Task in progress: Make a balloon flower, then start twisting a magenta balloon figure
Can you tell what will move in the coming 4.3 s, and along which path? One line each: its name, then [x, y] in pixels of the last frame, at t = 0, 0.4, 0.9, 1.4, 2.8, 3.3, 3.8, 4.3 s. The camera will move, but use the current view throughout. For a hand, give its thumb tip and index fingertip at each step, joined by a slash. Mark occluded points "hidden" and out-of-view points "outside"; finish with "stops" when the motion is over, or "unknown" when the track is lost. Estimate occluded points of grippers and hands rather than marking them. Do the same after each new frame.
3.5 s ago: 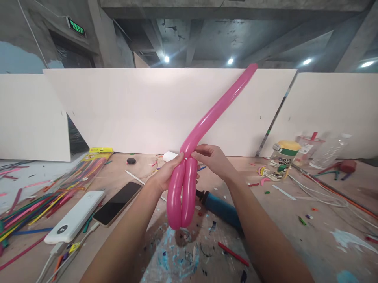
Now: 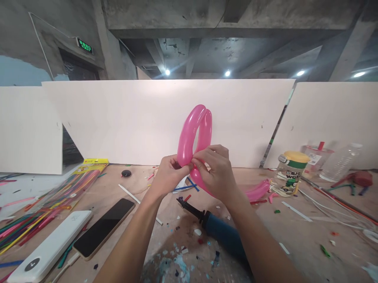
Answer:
long magenta twisting balloon: [187, 155] [199, 156] [194, 161] [195, 163] [188, 150] [185, 152] [185, 153] [191, 159]
left hand: [193, 168]/[193, 170] [194, 164]/[192, 169] [196, 164]/[196, 165] [197, 164]/[196, 167] [185, 151]/[192, 161] [190, 156]/[190, 154] [194, 159]/[193, 155] [198, 164]/[195, 157]
right hand: [196, 159]/[193, 163] [197, 154]/[198, 145] [198, 161]/[192, 155] [196, 165]/[190, 163] [194, 161]/[189, 163] [194, 162]/[189, 163] [199, 160]/[195, 162] [202, 151]/[199, 144]

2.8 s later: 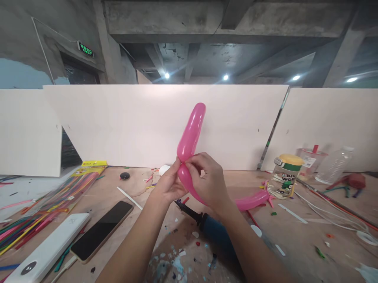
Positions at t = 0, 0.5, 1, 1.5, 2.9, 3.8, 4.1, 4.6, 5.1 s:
long magenta twisting balloon: [185, 153] [183, 155] [183, 155] [189, 162] [190, 164] [190, 171] [170, 167] [175, 190] [174, 219]
left hand: [183, 154]/[190, 163] [188, 159]/[188, 157] [191, 162]/[191, 158] [196, 166]/[193, 160] [195, 170]/[194, 157] [188, 157]/[193, 159] [159, 149]/[172, 154] [165, 155]/[170, 160] [162, 169]/[168, 174]
right hand: [192, 164]/[186, 165] [192, 165]/[187, 166] [197, 163]/[193, 165] [199, 154]/[196, 147] [194, 169]/[192, 170] [190, 164]/[186, 163] [190, 181]/[188, 183] [188, 191]/[184, 219] [187, 258]/[184, 277]

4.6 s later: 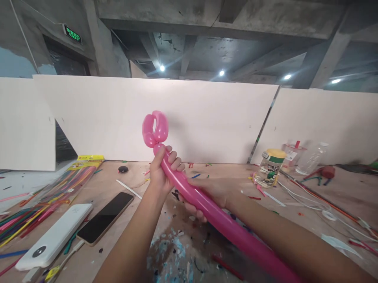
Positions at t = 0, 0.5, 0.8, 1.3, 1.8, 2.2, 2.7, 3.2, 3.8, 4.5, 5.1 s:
long magenta twisting balloon: [176, 178] [176, 201] [180, 194] [183, 168] [192, 167] [203, 174] [195, 176] [190, 165] [182, 173] [180, 174] [182, 179]
left hand: [167, 148]/[171, 152] [165, 160]/[170, 164] [169, 150]/[169, 159] [167, 154]/[167, 156] [173, 164]/[165, 149] [180, 171]/[182, 183] [185, 187]/[184, 185] [185, 156]/[188, 162] [171, 157]/[173, 147] unknown
right hand: [187, 179]/[184, 202] [188, 230]/[185, 245] [184, 222]/[191, 225] [190, 180]/[199, 172] [208, 177]/[211, 169] [216, 173]/[215, 170] [205, 176]/[209, 166] [187, 176]/[199, 168] [197, 178]/[186, 200] [188, 186]/[192, 181] [198, 181]/[211, 199]

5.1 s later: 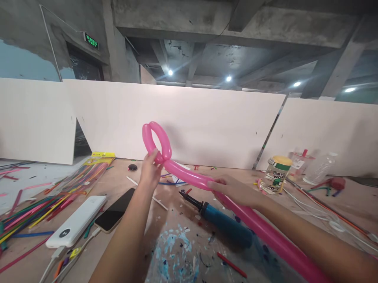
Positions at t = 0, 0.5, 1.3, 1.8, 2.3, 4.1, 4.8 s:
long magenta twisting balloon: [192, 178] [212, 181] [209, 168] [209, 168] [203, 170] [214, 177] [214, 173]
left hand: [160, 149]/[159, 150] [188, 170]/[187, 182] [201, 187]/[206, 184] [148, 153]/[153, 152] [194, 161]/[197, 162] [191, 176]/[199, 181] [197, 186]/[205, 181]
right hand: [207, 180]/[218, 197] [223, 170]/[217, 183] [215, 167]/[211, 168] [223, 174]/[225, 178] [205, 175]/[204, 186] [224, 171]/[215, 173] [224, 167]/[208, 169]

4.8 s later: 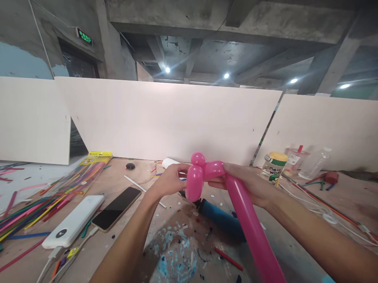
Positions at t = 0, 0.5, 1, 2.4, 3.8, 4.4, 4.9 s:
long magenta twisting balloon: [211, 171] [205, 175] [203, 180] [208, 180] [204, 187] [195, 160] [183, 156]
left hand: [194, 183]/[201, 178] [200, 184]/[201, 165] [203, 186]/[202, 165] [189, 195]/[202, 168] [195, 162]/[196, 153] [162, 138]/[170, 139] [182, 151]/[175, 145]
right hand: [220, 164]/[204, 166] [218, 167]/[202, 173] [210, 170]/[198, 176] [220, 175]/[212, 168] [203, 147]/[200, 159] [196, 172]/[199, 168] [195, 174]/[191, 170]

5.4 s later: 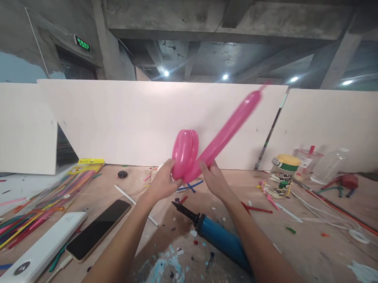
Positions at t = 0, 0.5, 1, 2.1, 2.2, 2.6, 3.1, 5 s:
long magenta twisting balloon: [190, 167] [197, 161] [191, 165] [198, 177] [199, 182] [206, 191] [203, 182] [193, 194]
left hand: [181, 179]/[184, 172] [198, 184]/[194, 171] [193, 182]/[191, 174] [196, 195]/[197, 187] [197, 201]/[204, 188] [192, 202]/[202, 210] [207, 192]/[204, 188] [176, 170]/[183, 166]

